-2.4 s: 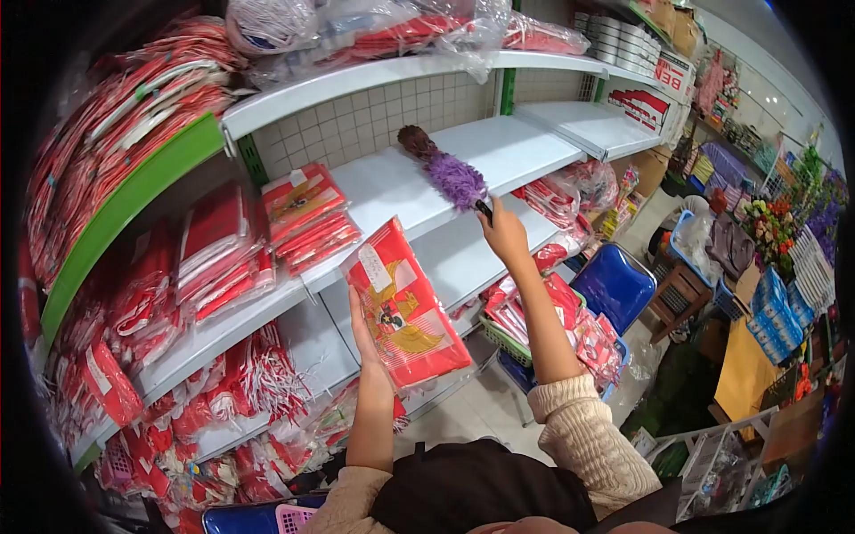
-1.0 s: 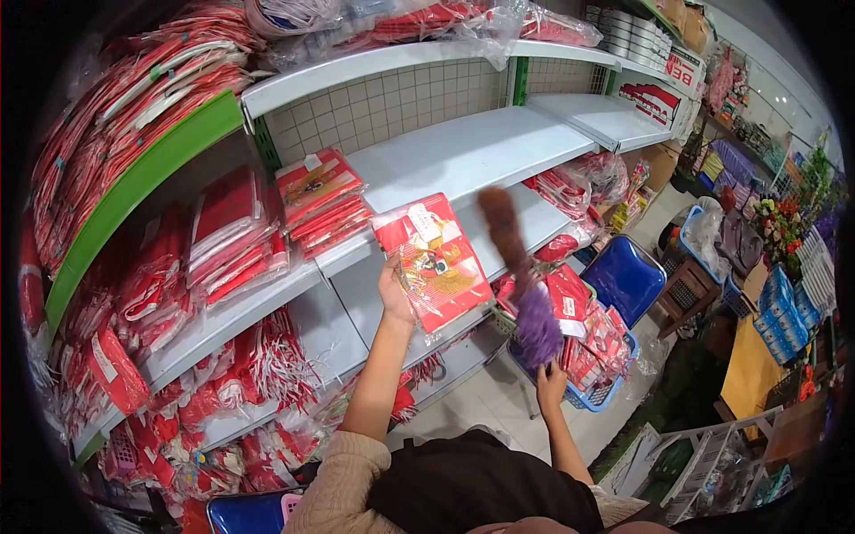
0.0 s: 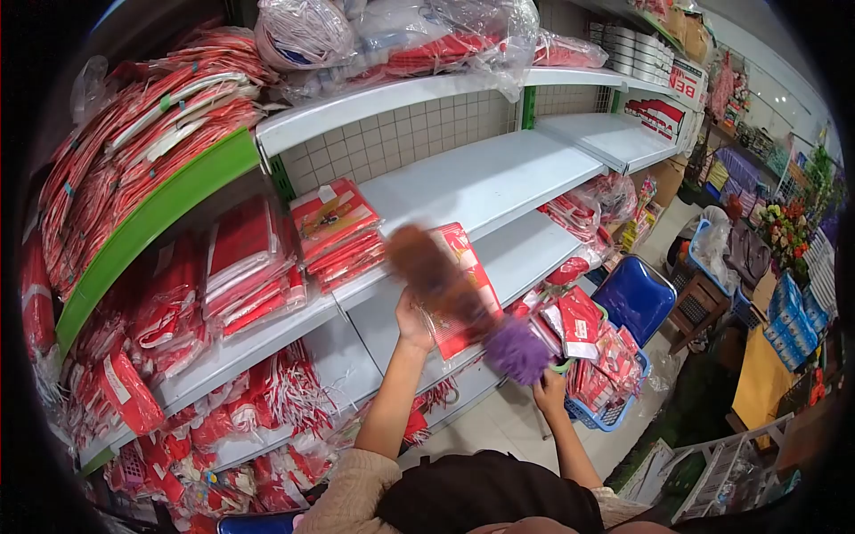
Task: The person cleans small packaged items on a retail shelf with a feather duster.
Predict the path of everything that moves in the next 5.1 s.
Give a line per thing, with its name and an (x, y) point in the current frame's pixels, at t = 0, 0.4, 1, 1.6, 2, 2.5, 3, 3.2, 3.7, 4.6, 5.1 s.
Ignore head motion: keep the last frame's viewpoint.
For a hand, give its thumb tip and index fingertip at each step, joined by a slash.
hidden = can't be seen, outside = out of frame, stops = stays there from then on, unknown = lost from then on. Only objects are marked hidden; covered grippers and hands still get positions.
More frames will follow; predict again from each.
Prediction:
purple and brown feather duster: (497, 336) (488, 195) (490, 190) (490, 190) (494, 190) (516, 268) (527, 343) (528, 319) (541, 309) (471, 225) (459, 205)
red packet with gold eagle emblem: (457, 291) (439, 286) (484, 285) (487, 296) (493, 319) (508, 318) (488, 330) (484, 320) (483, 337) hidden hidden
left hand: (410, 286)/(431, 276) (399, 279)/(419, 263) (443, 282)/(461, 267) (464, 302)/(481, 280) (460, 306)/(488, 278) (458, 311)/(487, 283) (440, 321)/(472, 291) (429, 324)/(461, 293) (425, 333)/(463, 300) unknown
right hand: (535, 375)/(539, 371) (531, 257)/(536, 245) (512, 276)/(509, 261) (485, 331)/(470, 306) (522, 232)/(530, 226) (536, 328)/(538, 321) (565, 365)/(567, 363) (560, 369)/(563, 363) (559, 369)/(562, 364) (530, 271)/(532, 254) (482, 251)/(485, 241)

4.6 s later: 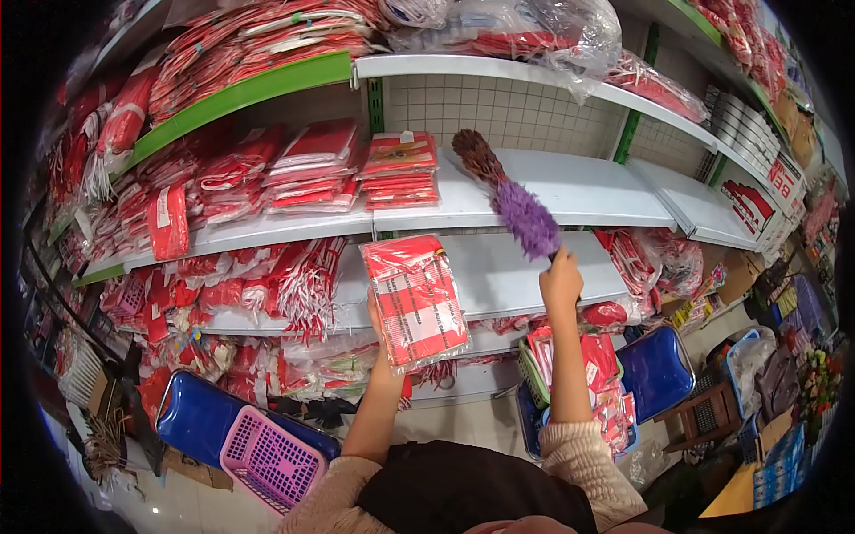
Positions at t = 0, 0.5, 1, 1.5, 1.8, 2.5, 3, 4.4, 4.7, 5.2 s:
purple and brown feather duster: (518, 210) (516, 191) stops
red packet with gold eagle emblem: hidden hidden (418, 254) (436, 208) (429, 164) (406, 150) stops
right hand: (552, 270)/(561, 255) (507, 220)/(513, 212) (438, 282)/(435, 265) (474, 202)/(474, 188) (458, 145)/(455, 143) (433, 157)/(443, 148) (494, 306)/(497, 297) (566, 438)/(566, 439) (569, 423)/(571, 430) (565, 443)/(568, 444)

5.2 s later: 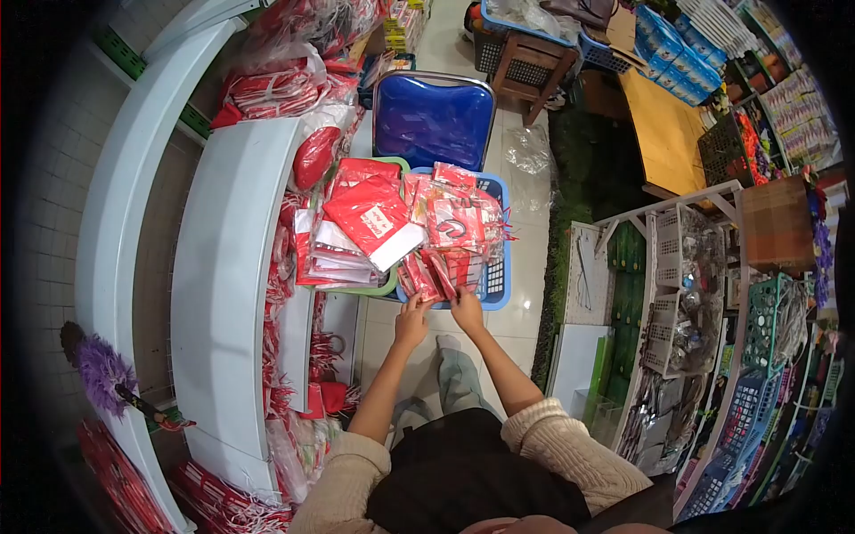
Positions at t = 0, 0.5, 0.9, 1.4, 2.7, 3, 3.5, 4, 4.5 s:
purple and brown feather duster: (104, 372) (104, 372) (104, 372) (104, 372) (126, 359) (274, 350) (320, 425) (285, 398) (285, 424)
red packet with gold eagle emblem: (438, 274) (452, 312) (452, 346) (371, 434) (221, 509) (226, 499) (216, 478) (225, 488) (217, 486)
left hand: (423, 318)/(429, 297) (422, 318)/(433, 310) (391, 361)/(395, 336) (279, 463)/(317, 428) outside/(207, 519) (235, 533)/(214, 506) (238, 511)/(223, 500) (235, 517)/(218, 495) (232, 513)/(211, 493)
right hand: (453, 298)/(455, 292) (481, 329)/(474, 322) (506, 368)/(497, 336) (410, 443)/(394, 419) (217, 411)/(202, 401) (347, 389)/(342, 364) (387, 418)/(382, 410) (360, 419)/(357, 408) (352, 437)/(344, 424)

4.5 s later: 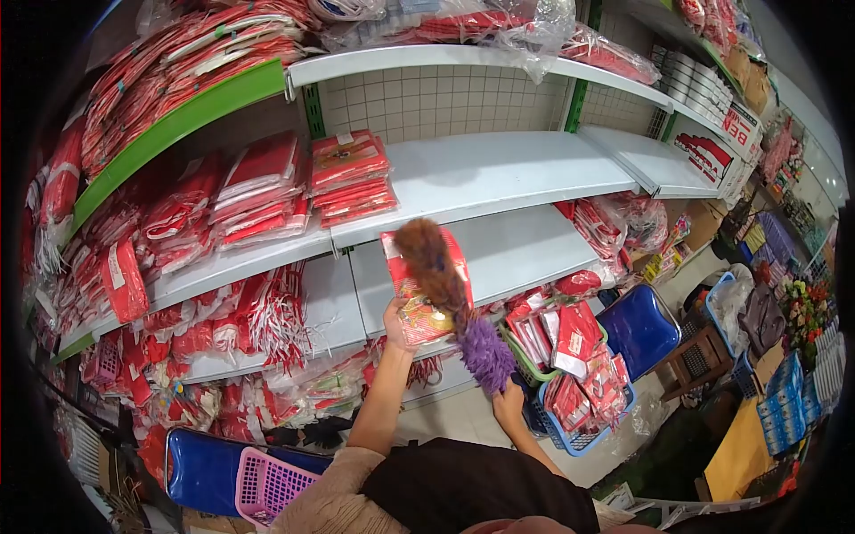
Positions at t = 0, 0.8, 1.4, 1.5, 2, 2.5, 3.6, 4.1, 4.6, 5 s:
purple and brown feather duster: (476, 336) (497, 242) (475, 182) (477, 185) (477, 185) (477, 185) (475, 309) (469, 349) (474, 352) (499, 283)
red packet with gold eagle emblem: (426, 286) (423, 287) (406, 298) (409, 297) (471, 281) (438, 306) (409, 307) (412, 290) (425, 291) (418, 305)
left hand: (404, 299)/(423, 279) (392, 304)/(413, 285) (375, 314)/(397, 294) (375, 312)/(397, 294) (424, 301)/(424, 277) (397, 294)/(430, 281) (372, 301)/(397, 285) (379, 305)/(403, 300) (386, 301)/(405, 291) (391, 310)/(408, 294)
right hand: (495, 387)/(500, 377) (524, 307)/(536, 292) (499, 213)/(508, 202) (493, 223)/(508, 206) (471, 272)/(471, 261) (476, 252)/(481, 238) (508, 360)/(516, 343) (507, 373)/(515, 366) (502, 377)/(510, 373) (520, 340)/(529, 326)

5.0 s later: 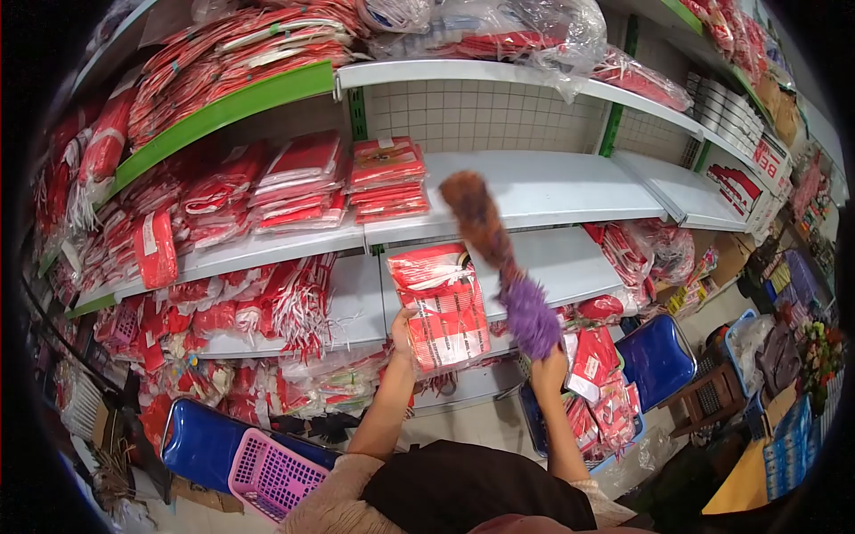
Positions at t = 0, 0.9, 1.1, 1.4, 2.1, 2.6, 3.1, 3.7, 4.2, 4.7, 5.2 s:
purple and brown feather duster: (521, 296) (515, 199) stops
red packet with gold eagle emblem: (440, 306) (439, 305) (439, 295) (426, 222) (384, 150) (387, 161) stops
red and white plastic packet: hidden hidden hidden hidden hidden hidden hidden hidden (586, 425) (590, 428) (615, 418)
left hand: (413, 308)/(432, 295) (408, 303)/(434, 287) (414, 296)/(432, 284) (413, 251)/(397, 206) (373, 156)/(361, 161) (388, 157)/(379, 144) (511, 311)/(517, 304) (588, 411)/(591, 411) (574, 422)/(576, 412) (582, 434)/(586, 418) (609, 402)/(612, 426)
right hand: (535, 353)/(546, 341) (490, 273)/(500, 250) (472, 285)/(473, 270) (460, 208)/(462, 192) (409, 152)/(413, 147) (431, 167)/(434, 158) (529, 310)/(524, 305) (599, 436)/(598, 433) (573, 439)/(579, 439) (575, 436)/(580, 436) (614, 433)/(617, 430)

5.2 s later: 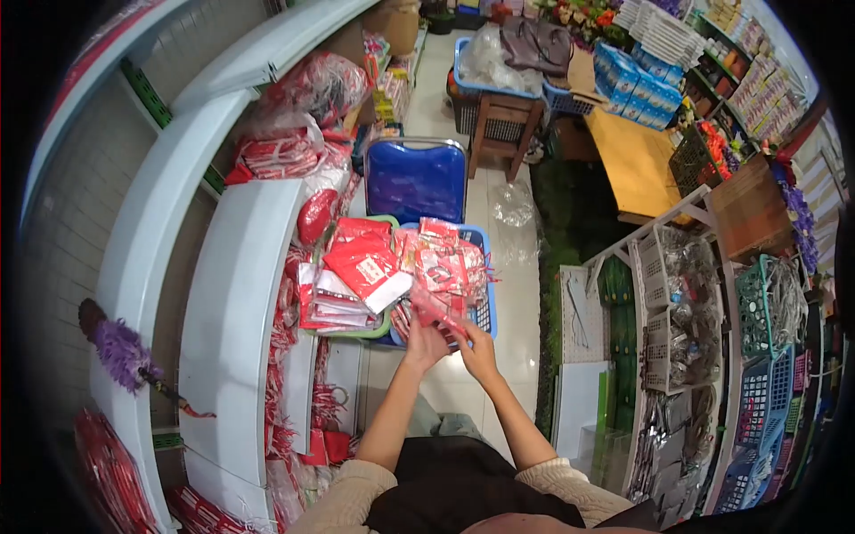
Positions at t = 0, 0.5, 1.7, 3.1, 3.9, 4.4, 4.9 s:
purple and brown feather duster: (123, 354) (123, 354) (118, 348) (287, 339) (272, 365) (284, 377) (200, 359)
red and white plastic packet: (438, 310) (390, 295) (162, 482) (180, 487) (194, 470) (201, 472) (204, 493)
left hand: (414, 306)/(449, 308) (342, 309)/(382, 275) (154, 505)/(134, 455) (170, 516)/(150, 471) (180, 500)/(171, 463) (187, 497)/(175, 467) (186, 511)/(179, 492)
right hand: (456, 331)/(455, 322) (446, 368)/(429, 347) (179, 405)/(177, 391) (353, 371)/(356, 361) (340, 388)/(344, 380) (344, 392)/(349, 385) (274, 397)/(272, 378)

